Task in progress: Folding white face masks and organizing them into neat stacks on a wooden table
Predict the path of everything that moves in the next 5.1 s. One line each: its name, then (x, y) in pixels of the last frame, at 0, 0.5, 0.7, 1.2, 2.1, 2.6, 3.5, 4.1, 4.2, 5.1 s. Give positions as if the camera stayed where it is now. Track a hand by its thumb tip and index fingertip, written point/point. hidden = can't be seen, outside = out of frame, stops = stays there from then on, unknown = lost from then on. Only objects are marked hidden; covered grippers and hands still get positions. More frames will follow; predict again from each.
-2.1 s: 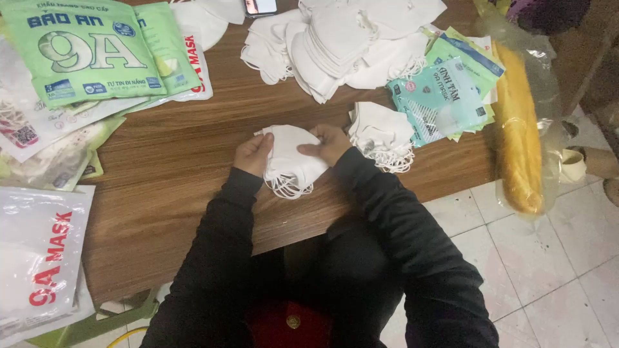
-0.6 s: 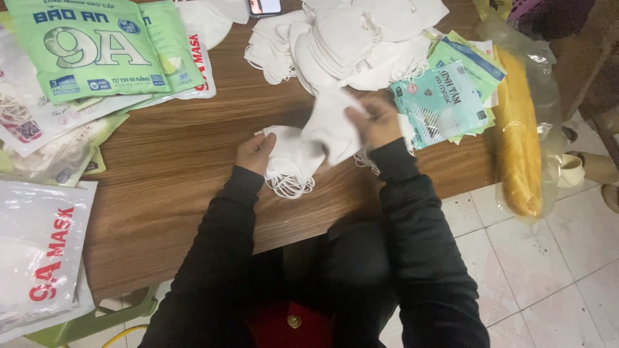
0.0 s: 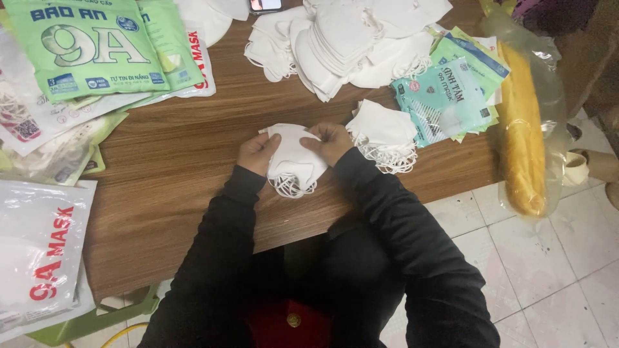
white face mask: hidden hidden hidden hidden (370, 124) (325, 146) (303, 163) hidden hidden hidden
left hand: (281, 134)/(283, 135) (275, 133)/(276, 132) (274, 132)/(276, 131) (274, 132)/(276, 130) (274, 132)/(277, 132) (277, 135)/(280, 134) (292, 142)/(293, 143) (268, 128)/(269, 126) (272, 130)/(272, 128) (275, 132)/(275, 130)
right hand: (299, 140)/(304, 137) (371, 124)/(386, 108) (368, 125)/(386, 109) (372, 125)/(388, 108) (380, 120)/(384, 111) (326, 125)/(329, 121) (299, 145)/(303, 137) (380, 122)/(392, 109) (377, 124)/(392, 116) (382, 119)/(397, 111)

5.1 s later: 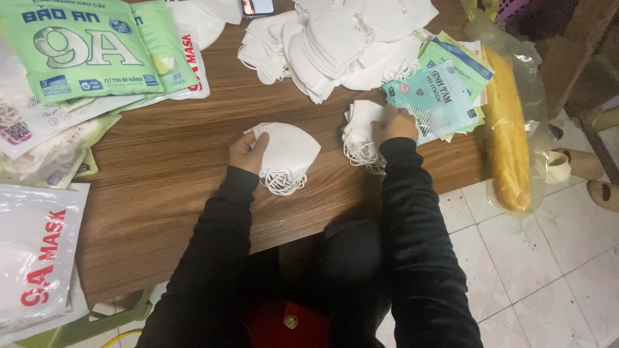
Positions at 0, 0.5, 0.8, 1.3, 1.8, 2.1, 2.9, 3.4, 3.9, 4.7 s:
stack of white face masks: (286, 155) (286, 154) (286, 155) (291, 158) (290, 158) (290, 157) (282, 162) (290, 159) (291, 158) (277, 143)
white face mask: hidden (366, 117) (335, 116) (293, 153) hidden hidden hidden hidden hidden hidden
white face mask: hidden hidden hidden hidden hidden (365, 124) (314, 139) (292, 154) hidden hidden
left hand: (268, 134)/(269, 132) (268, 133)/(269, 132) (267, 134)/(268, 133) (275, 136)/(277, 134) (274, 137)/(274, 135) (271, 136)/(272, 133) (270, 136)/(272, 134) (274, 136)/(275, 133) (273, 138)/(273, 135) (250, 126)/(246, 117)
right hand: (373, 120)/(388, 112) (379, 110)/(384, 107) (349, 103)/(353, 99) (299, 137)/(305, 136) (299, 136)/(303, 132) (372, 115)/(379, 109) (321, 126)/(326, 122) (294, 140)/(300, 140) (370, 115)/(373, 106) (359, 131)/(382, 113)

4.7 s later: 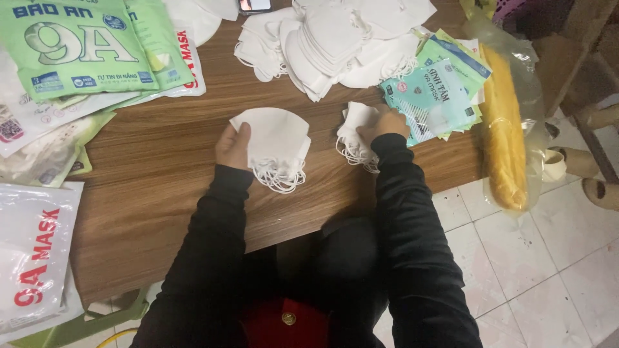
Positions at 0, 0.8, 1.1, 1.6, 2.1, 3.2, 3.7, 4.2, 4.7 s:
stack of white face masks: (275, 141) (281, 147) (284, 152) (254, 133) (250, 131) (277, 146) (274, 150) (282, 151) (285, 151)
white face mask: (361, 122) (338, 110) (297, 148) hidden hidden hidden hidden hidden hidden
small bunch of white face masks: hidden hidden hidden (289, 166) (290, 164) (367, 135) hidden hidden hidden
white face mask: hidden hidden hidden hidden hidden (373, 118) (297, 142) (287, 148) hidden
left hand: (247, 124)/(243, 115) (258, 127)/(259, 123) (266, 132)/(267, 126) (232, 117)/(237, 110) (227, 115)/(235, 108) (256, 127)/(253, 123) (260, 130)/(258, 125) (266, 133)/(267, 127) (267, 136)/(263, 129)
right hand: (357, 129)/(380, 112) (346, 97)/(354, 90) (295, 134)/(301, 126) (302, 131)/(305, 119) (288, 163)/(296, 142) (396, 110)/(399, 105) (312, 128)/(317, 123) (303, 131)/(305, 128) (373, 110)/(381, 98)

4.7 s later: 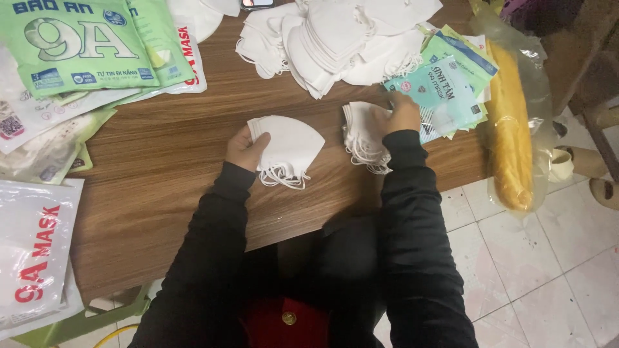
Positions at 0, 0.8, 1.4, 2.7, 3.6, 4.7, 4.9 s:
white face mask: (368, 124) (352, 102) (293, 146) hidden hidden hidden hidden
white face mask: hidden hidden hidden (364, 122) (363, 122) (309, 136) (300, 143)
right hand: (377, 107)/(385, 95) (368, 95)/(374, 90) (303, 134)/(308, 132) (371, 118)/(385, 102) (373, 124)/(378, 120) (315, 127)/(320, 120) (301, 134)/(307, 131)

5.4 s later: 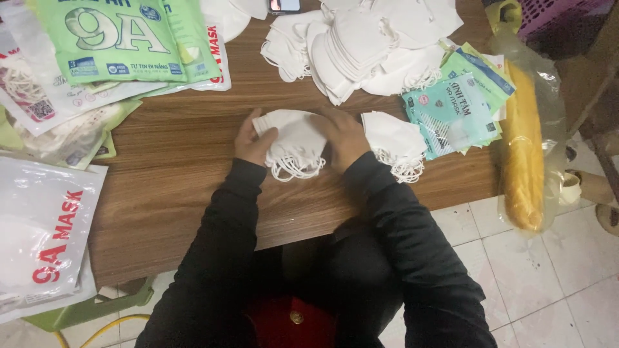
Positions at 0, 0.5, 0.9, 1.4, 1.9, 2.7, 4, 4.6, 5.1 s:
stack of white face masks: (293, 139) (299, 131) (302, 135) (295, 131) (297, 152) (295, 136) (284, 158) stops
left hand: (275, 130)/(258, 111) (242, 113)/(257, 101) (270, 121)/(278, 124) (270, 130)/(273, 121) (273, 127)/(269, 113) (270, 120)/(265, 104) (277, 108)/(290, 117) (223, 154)/(240, 153) (285, 106)/(289, 116)
right hand: (305, 175)/(312, 118) (305, 151)/(307, 130) (300, 141)/(306, 133) (294, 144)/(304, 141) (313, 137)/(312, 115) (298, 137)/(309, 123) (287, 155)/(287, 136) (300, 144)/(288, 130) (285, 159)/(284, 135)

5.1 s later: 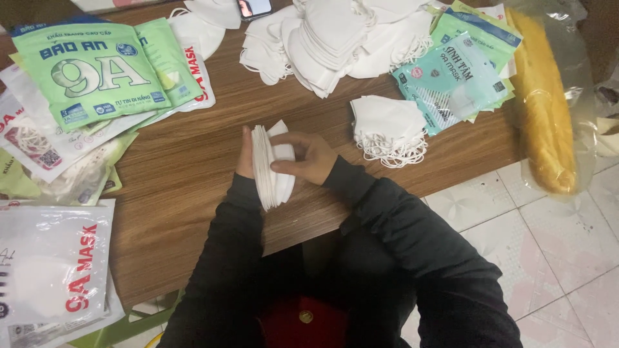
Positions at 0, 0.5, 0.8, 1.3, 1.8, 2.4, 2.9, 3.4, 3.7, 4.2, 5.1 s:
right hand: (271, 167)/(267, 143) (273, 161)/(269, 139) (272, 159)/(269, 135) (274, 155)/(271, 142) (282, 148)/(273, 130) (273, 155)/(270, 134) (274, 172)/(273, 134) (278, 173)/(278, 132) (279, 153)/(274, 123) (279, 154)/(277, 117) (278, 149)/(273, 120)

